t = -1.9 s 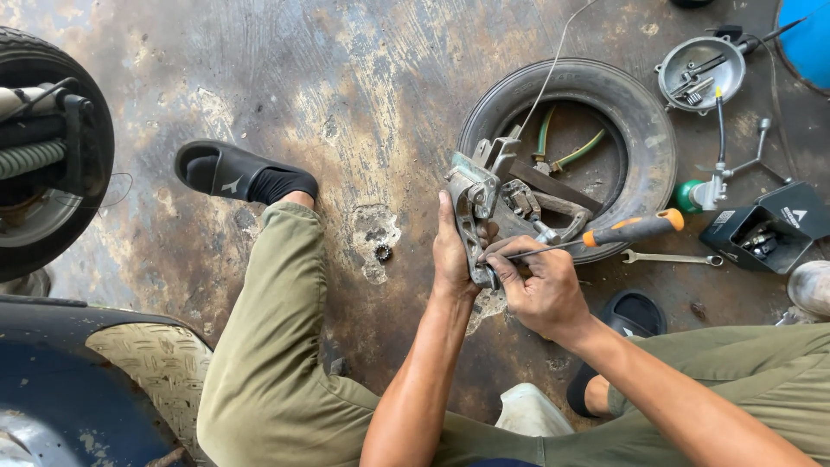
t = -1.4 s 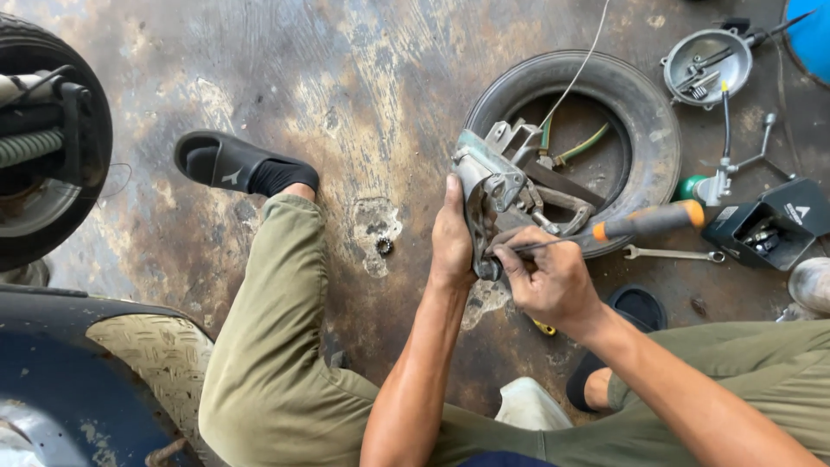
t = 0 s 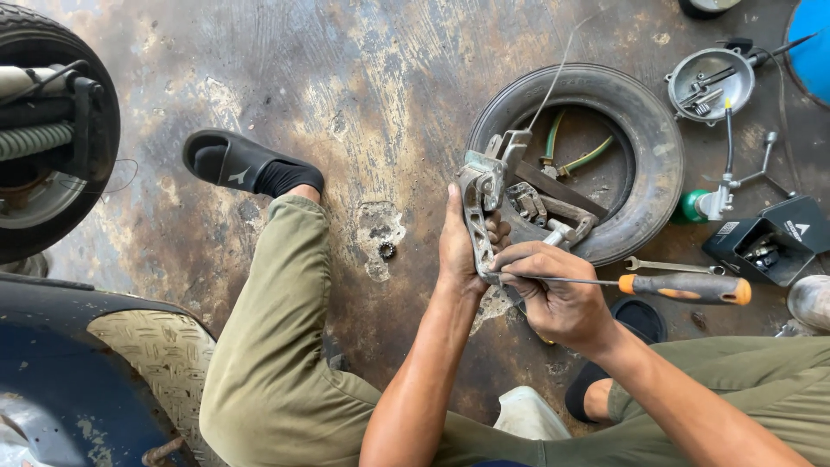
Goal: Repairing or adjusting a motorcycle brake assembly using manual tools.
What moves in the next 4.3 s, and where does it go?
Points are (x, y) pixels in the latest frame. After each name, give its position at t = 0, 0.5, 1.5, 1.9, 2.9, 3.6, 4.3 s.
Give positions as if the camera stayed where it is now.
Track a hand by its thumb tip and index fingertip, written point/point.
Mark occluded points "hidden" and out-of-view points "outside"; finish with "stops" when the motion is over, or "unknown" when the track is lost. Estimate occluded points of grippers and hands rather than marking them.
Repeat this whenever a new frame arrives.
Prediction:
metal brake pedal assembly with cable: (485, 197) (484, 203) (483, 204) (488, 206) (470, 193) stops
orange and gray screwdriver: (626, 283) (632, 338) (622, 352) (615, 351) (624, 343) (618, 341) (631, 306)
left hand: (441, 181)/(480, 219) (445, 193)/(482, 214) (443, 198)/(477, 217) (450, 202)/(481, 219) (425, 185)/(469, 209) stops

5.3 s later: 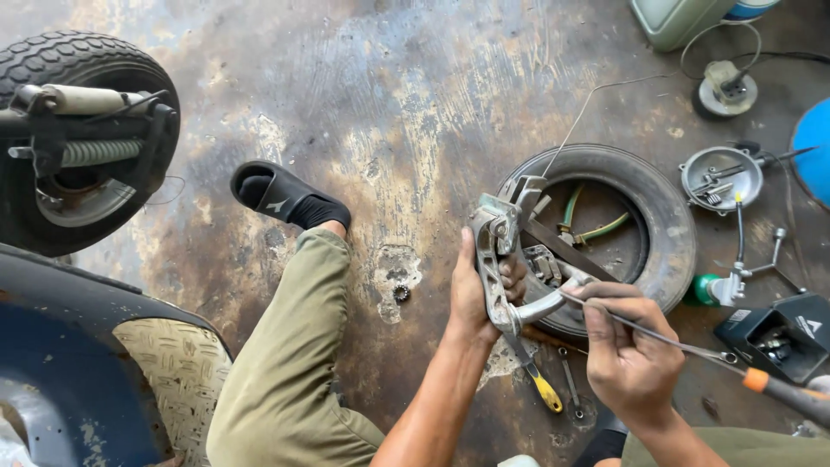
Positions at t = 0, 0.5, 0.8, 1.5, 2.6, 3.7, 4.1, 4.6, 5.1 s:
metal brake pedal assembly with cable: (499, 246) (499, 246) (512, 245) (490, 244) (516, 234) (493, 203) (520, 236) (548, 278) (561, 287)
orange and gray screwdriver: (753, 379) (734, 390) (734, 404) (750, 363) (718, 285) (558, 304) (503, 340) (511, 375) (511, 375)
left hand: (466, 229)/(505, 230) (465, 233)/(504, 233) (476, 235)/(517, 244) (457, 223)/(493, 224) (526, 236)/(519, 261) (508, 204)/(492, 215) (518, 228)/(513, 233) (543, 292)/(539, 280) (549, 325)/(541, 307)
right hand: (584, 313)/(597, 311) (566, 328)/(576, 323) (561, 339)/(573, 332) (577, 303)/(585, 289) (596, 259)/(598, 255) (545, 336)/(543, 331) (507, 354)/(510, 347) (622, 288)/(615, 267) (584, 309)/(604, 240)

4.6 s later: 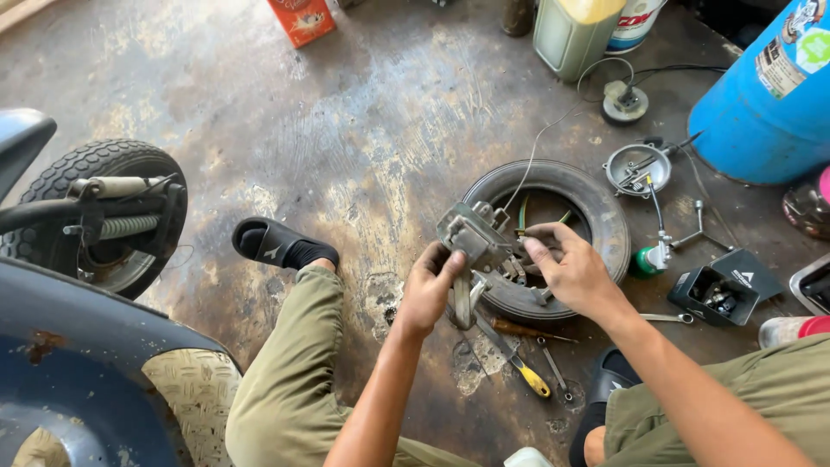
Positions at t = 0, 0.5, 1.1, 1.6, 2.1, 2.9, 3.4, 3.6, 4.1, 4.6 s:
metal brake pedal assembly with cable: (472, 244) (486, 251) (490, 256) (487, 258) (483, 256) (477, 254) (478, 259) (472, 253) (440, 256) (417, 252)
flat file with yellow handle: (508, 353) (508, 353) (508, 353) (508, 353) (508, 353) (508, 353) (508, 353) (508, 353) (508, 353) (501, 338)
left hand: (468, 251)/(469, 249) (480, 279)/(476, 271) (486, 282)/(475, 271) (478, 278)/(472, 272) (470, 269)/(474, 267) (460, 264)/(475, 263) (486, 277)/(473, 274) (481, 253)/(456, 259) (440, 242)/(433, 253) (400, 236)/(407, 252)
right hand: (532, 244)/(528, 233) (505, 263)/(511, 211) (518, 262)/(508, 224) (515, 261)/(514, 232) (509, 253)/(510, 229) (470, 283)/(498, 220) (485, 264)/(497, 225) (491, 258)/(487, 223) (491, 284)/(488, 276) (523, 370)/(512, 342)

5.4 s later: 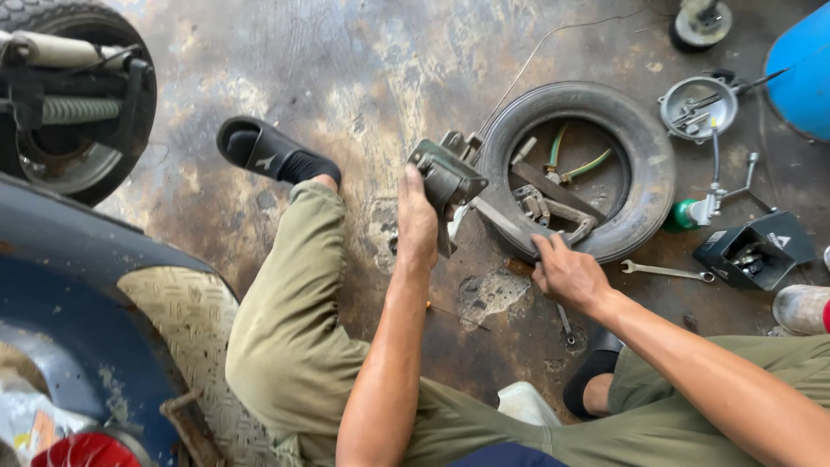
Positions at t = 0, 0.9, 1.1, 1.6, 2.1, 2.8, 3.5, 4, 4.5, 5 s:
metal brake pedal assembly with cable: (449, 179) (452, 175) (455, 185) (463, 185) (480, 200) (487, 207) (485, 205) (481, 206) (485, 211) (487, 214)
flat file with yellow handle: (532, 246) (501, 272) (522, 277) (624, 245) (578, 228) (568, 249) (580, 262) (562, 279) stops
left hand: (408, 166)/(431, 170) (412, 163)/(433, 166) (417, 168)/(443, 174) (418, 174)/(459, 177) (423, 178)/(478, 190) (438, 181)/(489, 195) (436, 181)/(491, 191) (425, 183)/(475, 199) (436, 185)/(473, 206) (435, 188)/(470, 218)
right hand: (542, 266)/(534, 234) (513, 286)/(511, 271) (536, 292)/(533, 276) (638, 275)/(623, 246) (568, 252)/(567, 217) (559, 261)/(546, 216) (549, 274)/(557, 216) (547, 275)/(527, 230) (542, 275)/(528, 245) (549, 284)/(532, 252)

